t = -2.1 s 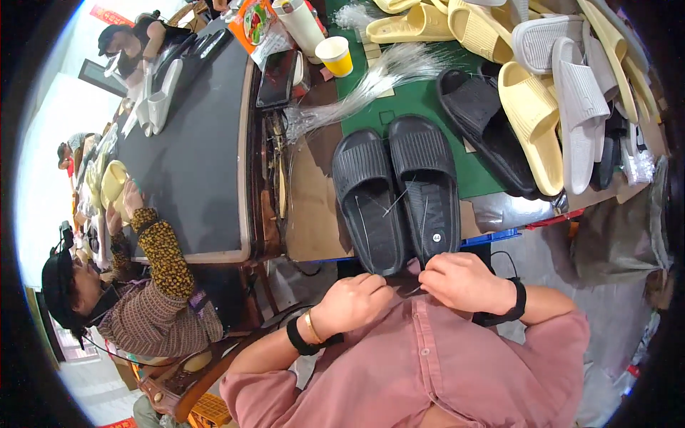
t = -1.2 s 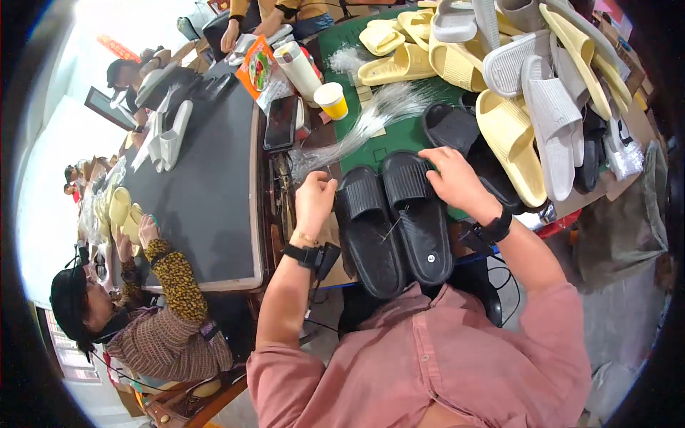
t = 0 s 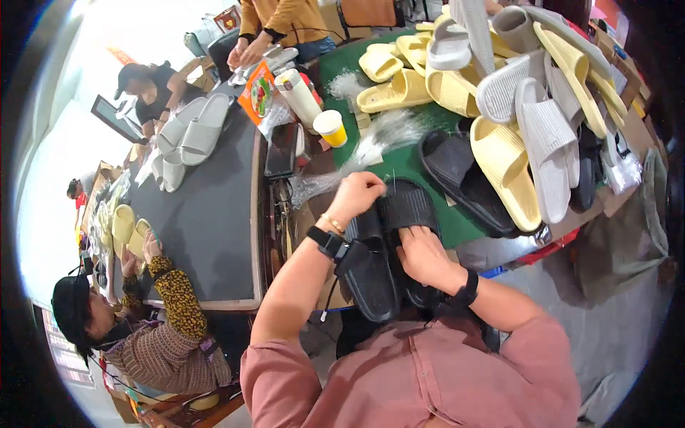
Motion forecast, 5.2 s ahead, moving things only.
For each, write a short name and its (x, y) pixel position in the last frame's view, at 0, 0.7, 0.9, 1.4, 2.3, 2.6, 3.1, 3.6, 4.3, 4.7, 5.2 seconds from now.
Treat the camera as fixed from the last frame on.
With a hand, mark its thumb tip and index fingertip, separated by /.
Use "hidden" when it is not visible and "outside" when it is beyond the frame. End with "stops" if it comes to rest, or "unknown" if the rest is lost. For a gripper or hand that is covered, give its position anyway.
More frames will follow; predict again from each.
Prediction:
pair of black slippers: (392, 246) (390, 261) stops
thin clear plastic tie: (390, 184) (394, 190) (394, 187) (381, 187) (375, 196) (378, 195) (383, 193) stops
left hand: (383, 189)/(380, 188) (386, 195)/(388, 192) (387, 195)/(388, 192) (370, 189)/(375, 189) (366, 192)/(370, 195) (369, 192)/(374, 197) (373, 191)/(377, 195) stops
right hand: (402, 250)/(403, 232) (421, 211)/(414, 198) (398, 191)/(388, 173) (390, 192)/(387, 193) (382, 200)/(382, 199) (385, 199)/(385, 197) (390, 199)/(389, 197) (392, 197)/(390, 195) stops

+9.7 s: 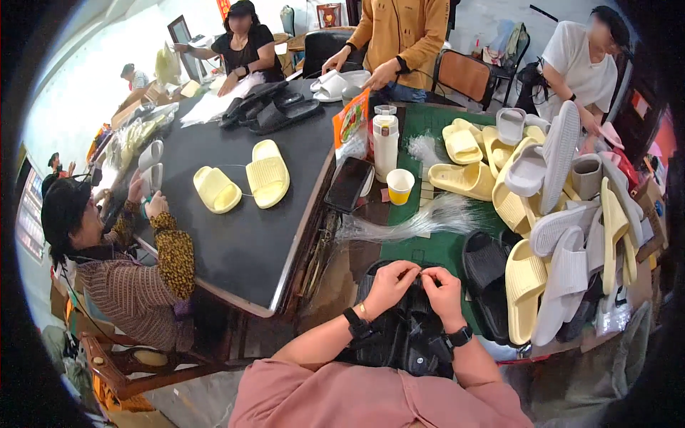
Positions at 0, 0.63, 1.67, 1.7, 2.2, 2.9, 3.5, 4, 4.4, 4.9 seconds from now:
pair of black slippers: (405, 321) (405, 321) (400, 310) (400, 309) (598, 173) (584, 177) stops
pair of yellow slippers: (243, 181) (243, 181) (240, 177) (240, 178) (240, 180) (390, 302) (399, 309) (405, 304) stops
pair of light grey slippers: (560, 153) (560, 153) (560, 153) (560, 153) (560, 153) (560, 153) (560, 153) (455, 210) (489, 168) (613, 116)
left hand: (414, 271)/(415, 267) (306, 209)/(299, 192) (245, 186)/(236, 183) (244, 186)/(234, 182) (241, 193)/(233, 198) (345, 277)/(367, 273) (364, 307)/(367, 276) (381, 302)/(383, 273) stops
right hand: (425, 276)/(424, 274) (474, 250)/(470, 251) (388, 311)/(408, 319) (388, 308)/(407, 317) (610, 170)/(617, 178) (503, 257)/(509, 246) (444, 300)/(449, 293) (465, 244)/(479, 244) (509, 193)/(507, 204) (637, 150)/(630, 162)

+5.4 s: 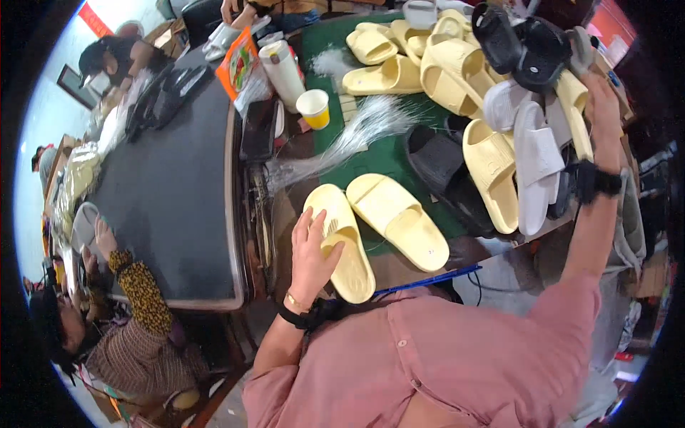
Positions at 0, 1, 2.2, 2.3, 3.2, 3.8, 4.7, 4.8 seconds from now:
thin clear plastic tie: hidden (377, 233) (371, 249) (374, 250) (367, 260) (369, 300) (368, 238) (366, 239)
left hand: (337, 245)/(323, 214) (365, 249)/(367, 237) (351, 243)/(348, 228) (357, 246)/(354, 235) (348, 237)/(354, 238) (338, 275)/(341, 281) (338, 241)/(328, 248) (329, 233)/(321, 241)
right hand: (586, 79)/(580, 80) (396, 233)/(397, 227) (388, 246)/(388, 237) (391, 243)/(388, 226) (381, 270)/(383, 270) (406, 273)/(406, 268) (396, 235)/(387, 220) (399, 235)/(389, 219)

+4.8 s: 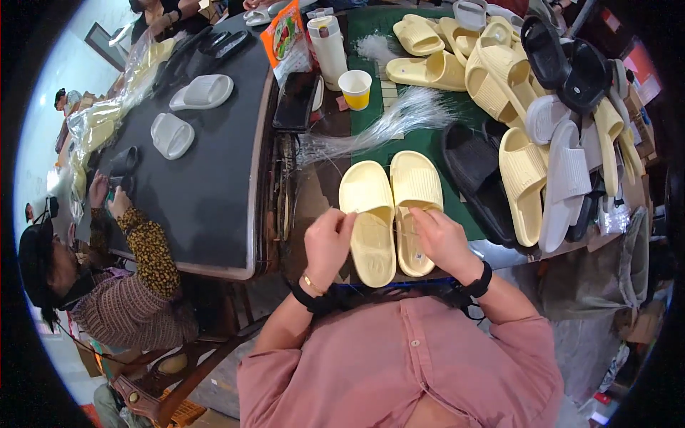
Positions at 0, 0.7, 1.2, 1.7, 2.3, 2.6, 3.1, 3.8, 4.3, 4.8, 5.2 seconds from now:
stack of clear plastic bags: hidden (79, 228) (79, 228) (79, 228) (79, 228) (79, 228) (79, 228) (79, 228) (79, 228) (182, 182) (179, 176)
thin clear plastic tie: (390, 227) (382, 216) (402, 165) (406, 155) (390, 164) (385, 166) (375, 147) hidden hidden hidden hidden
left hand: (353, 215)/(344, 222) (352, 182)/(351, 173) (402, 159)/(396, 160) (402, 157)/(396, 156) (383, 164)/(382, 164) (382, 165)/(382, 166) (378, 164)/(377, 164) (380, 163)/(377, 159) (287, 259)/(286, 250) (239, 247)/(180, 246) (259, 233)/(219, 210)
right hand: (422, 229)/(416, 210) (414, 228)/(410, 206) (407, 227)/(404, 203) (408, 225)/(402, 203) (404, 165)/(402, 159) (390, 167)/(390, 164) (441, 38)/(442, 43) (429, 76)/(431, 70) (254, 160)/(265, 175) (234, 149)/(234, 160) (221, 157)/(213, 169)

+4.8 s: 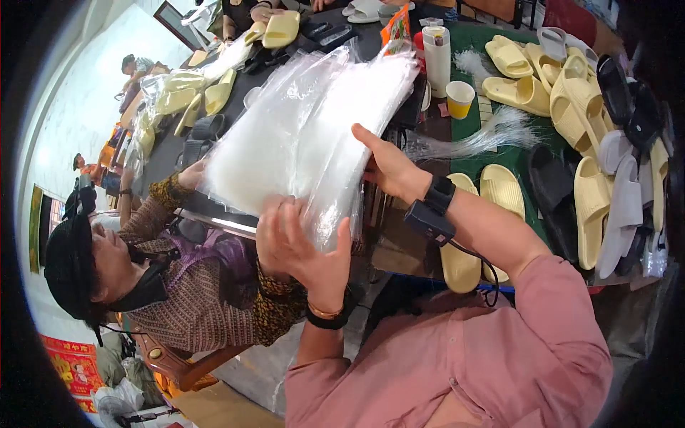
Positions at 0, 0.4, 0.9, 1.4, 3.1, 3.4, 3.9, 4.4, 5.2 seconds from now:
stack of clear plastic bags: (308, 139) (307, 131) (310, 127) (321, 123) hidden hidden hidden hidden hidden
left hand: (343, 219)/(288, 203) (357, 212)/(325, 180) (305, 199)/(291, 182) (312, 201)/(299, 175) (626, 275)/(631, 262) (562, 300)/(581, 292) (545, 297)/(563, 293) (543, 301)/(560, 295) (561, 310)/(571, 306)
right hand: (353, 126)/(342, 139) (347, 127)/(326, 141) (361, 148)/(357, 158) (342, 161)/(331, 163) unknown

